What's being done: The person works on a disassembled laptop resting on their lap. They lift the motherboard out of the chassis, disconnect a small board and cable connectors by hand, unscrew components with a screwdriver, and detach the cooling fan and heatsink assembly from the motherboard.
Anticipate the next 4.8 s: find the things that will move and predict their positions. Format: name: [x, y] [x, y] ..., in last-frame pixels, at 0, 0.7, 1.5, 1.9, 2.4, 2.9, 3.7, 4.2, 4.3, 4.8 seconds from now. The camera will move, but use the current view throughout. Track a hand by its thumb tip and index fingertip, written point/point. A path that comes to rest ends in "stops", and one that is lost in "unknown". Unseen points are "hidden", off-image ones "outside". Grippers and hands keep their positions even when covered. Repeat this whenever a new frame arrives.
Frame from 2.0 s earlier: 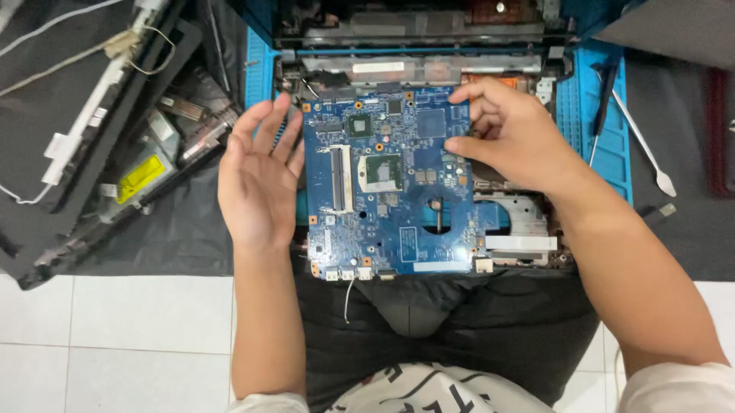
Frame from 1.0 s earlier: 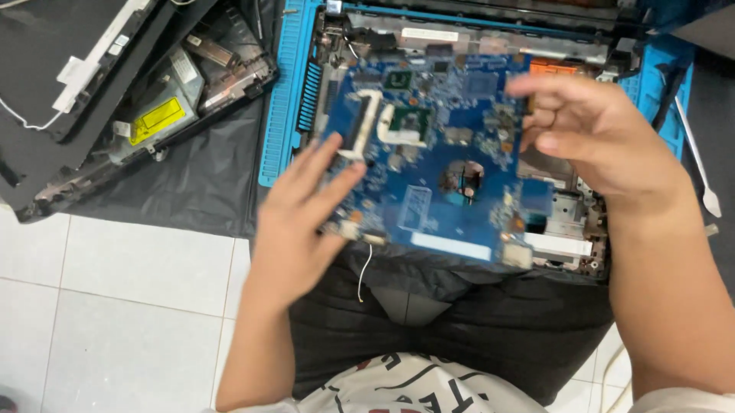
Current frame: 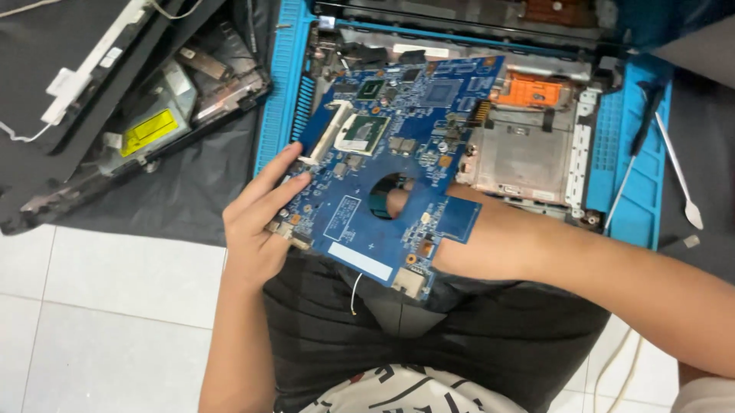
blue laptop motherboard: [390, 172] [376, 171] [389, 175] [405, 153] [397, 138] [398, 135] [374, 146] [373, 136] [371, 133] [369, 130]
power jack cable with white plug: hidden hidden [561, 151] [552, 157] [538, 165] [517, 189] [501, 210] [495, 202] stops
left hand: [304, 205]/[306, 174] [296, 209]/[299, 176] [305, 220]/[313, 188] [346, 212]/[351, 172] [424, 215]/[453, 183] [434, 216]/[469, 179] [477, 233]/[469, 179] stops
right hand: [407, 239]/[403, 220] [394, 235]/[383, 220] [565, 134]/[566, 126] [508, 188]/[513, 172] [530, 171]/[532, 149] [519, 186]/[526, 168] [505, 222]/[501, 212] [492, 197]/[495, 190] [494, 196]/[496, 190] [492, 195]/[500, 192]

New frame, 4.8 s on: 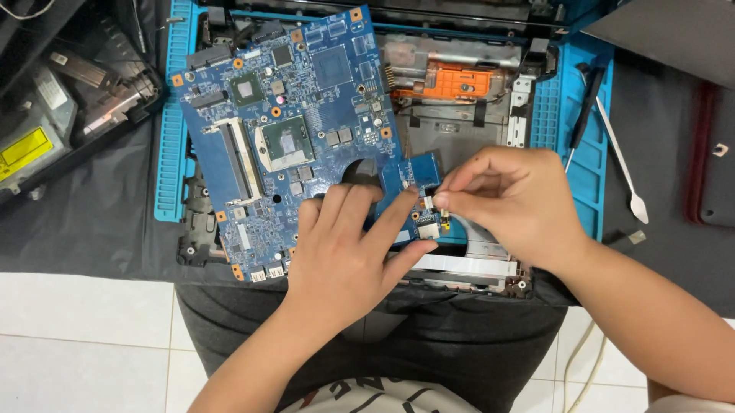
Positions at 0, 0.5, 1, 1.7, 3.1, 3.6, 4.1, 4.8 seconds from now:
blue laptop motherboard: [294, 143] [304, 149] [291, 142] [303, 156] [303, 161] [332, 141] [255, 135] [267, 165]
power jack cable with white plug: [440, 211] [439, 215] [435, 210] [442, 223] [12, 47] stops
left hand: [428, 246]/[413, 190] [431, 251]/[414, 196] [427, 251]/[413, 199] [427, 254]/[410, 199] [201, 110]/[219, 105] [169, 253]/[166, 181] [206, 259]/[161, 202] [225, 278]/[157, 210]
right hand: [440, 200]/[450, 196] [449, 203]/[451, 196] [441, 202]/[444, 198] [457, 241]/[448, 201] [411, 150]/[404, 85] [428, 133]/[412, 103] [396, 139]/[404, 135] [398, 159]/[432, 158]

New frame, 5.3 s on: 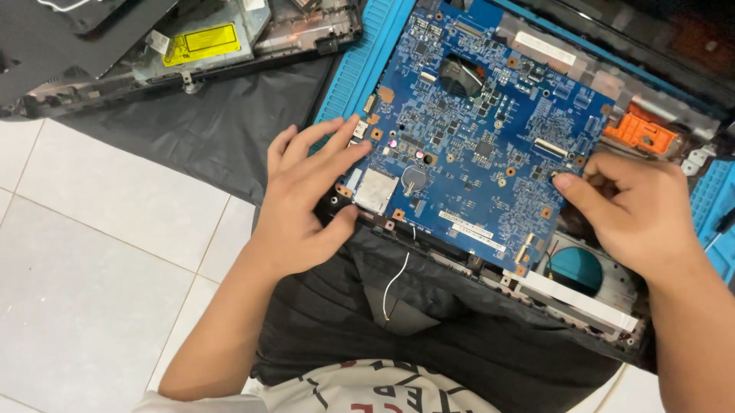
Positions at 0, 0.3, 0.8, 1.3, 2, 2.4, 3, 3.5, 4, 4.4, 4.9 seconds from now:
blue laptop motherboard: [477, 140] [471, 143] [476, 146] [477, 149] [468, 152] [465, 151] [457, 162] stops
white flat ribbon cable: [578, 302] [578, 302] [578, 302] [578, 302] [578, 302] [578, 302] [536, 287] [542, 297] [546, 284] [536, 282] [523, 274]
left hand: [351, 216]/[366, 147] [342, 226]/[364, 158] [369, 222]/[362, 170] [377, 223]/[370, 159] [387, 230]/[389, 156] [377, 216]/[397, 155] [432, 276]/[451, 215] [486, 298]/[496, 258] [493, 308]/[507, 260] [489, 307]/[499, 262] [485, 292]/[489, 257]
right hand: [561, 183]/[588, 196] [554, 195]/[585, 201] [551, 202]/[588, 208] [550, 197]/[583, 197] [517, 224]/[529, 164] [513, 220]/[535, 152] [528, 301]/[546, 263] [549, 309]/[534, 279] [559, 308]/[539, 262] [540, 305]/[530, 267] [544, 294]/[543, 274]

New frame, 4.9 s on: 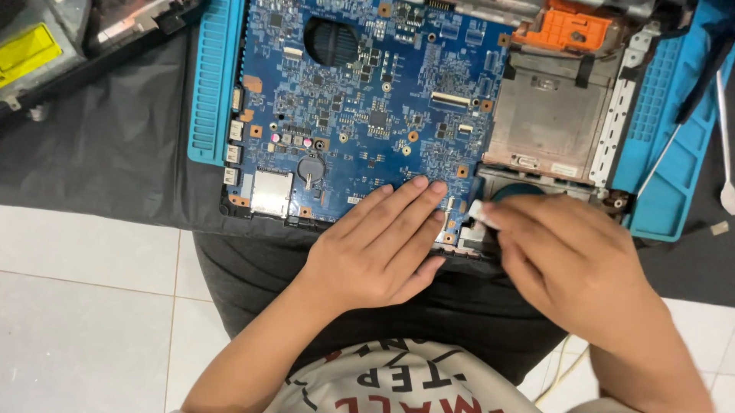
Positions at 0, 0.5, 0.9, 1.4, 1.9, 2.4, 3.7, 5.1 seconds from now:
white flat ribbon cable: [482, 212] [498, 226] [504, 218] [480, 228] [486, 231] [514, 231] [473, 226] [459, 233]
left hand: [437, 249]/[433, 210] [436, 260]/[448, 211] [431, 263]/[448, 217] [432, 257]/[446, 219] [432, 241]/[444, 217] [433, 260]/[444, 228] [420, 248]/[432, 219] [419, 259]/[434, 227]
right hand: [501, 235]/[493, 214] [487, 236]/[519, 206] [516, 220]/[523, 204] [507, 226]/[507, 212] [491, 246]/[502, 228] [512, 247]/[530, 230] [484, 242]/[487, 235] [473, 240]/[469, 227]

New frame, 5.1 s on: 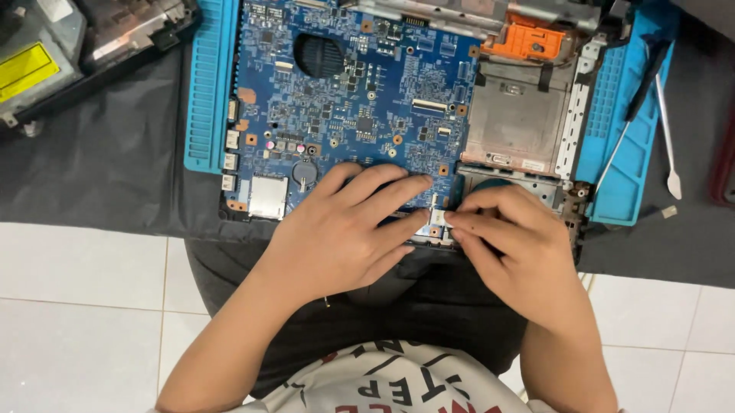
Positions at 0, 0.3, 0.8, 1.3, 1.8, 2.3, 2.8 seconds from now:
white flat ribbon cable: [441, 218] [438, 218] [438, 216] [437, 215] [440, 213] [490, 225] [454, 218]
left hand: [404, 248]/[418, 216] [401, 252]/[416, 219] [403, 250]/[415, 219] [404, 248]/[415, 218] [407, 240]/[422, 212] [410, 242]/[429, 210] [414, 241]/[433, 209]
right hand: [456, 228]/[452, 216] [449, 227]/[447, 214] [447, 221]/[450, 213] [446, 222]/[451, 211] [444, 219]/[449, 211] [503, 246]/[528, 225] [462, 227]/[468, 216]

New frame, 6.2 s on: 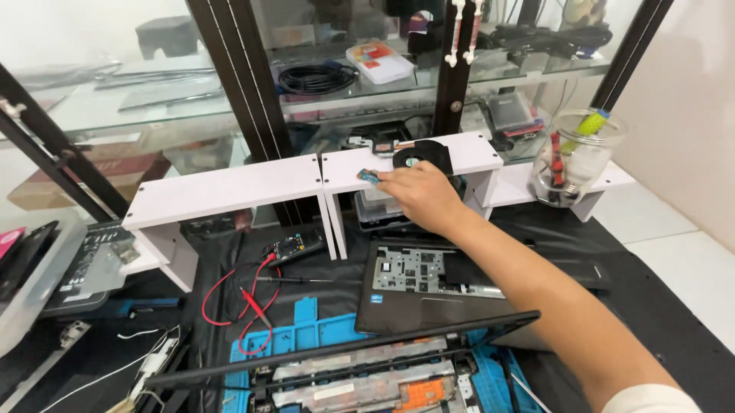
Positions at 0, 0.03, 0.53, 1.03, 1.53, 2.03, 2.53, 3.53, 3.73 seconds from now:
small blue USB board: [369, 176] [369, 175] [439, 190] [526, 406] outside outside outside outside outside
right hand: [398, 192]/[384, 185] [398, 190]/[384, 184] [468, 195]/[469, 192] [547, 386]/[554, 396] outside outside outside outside outside

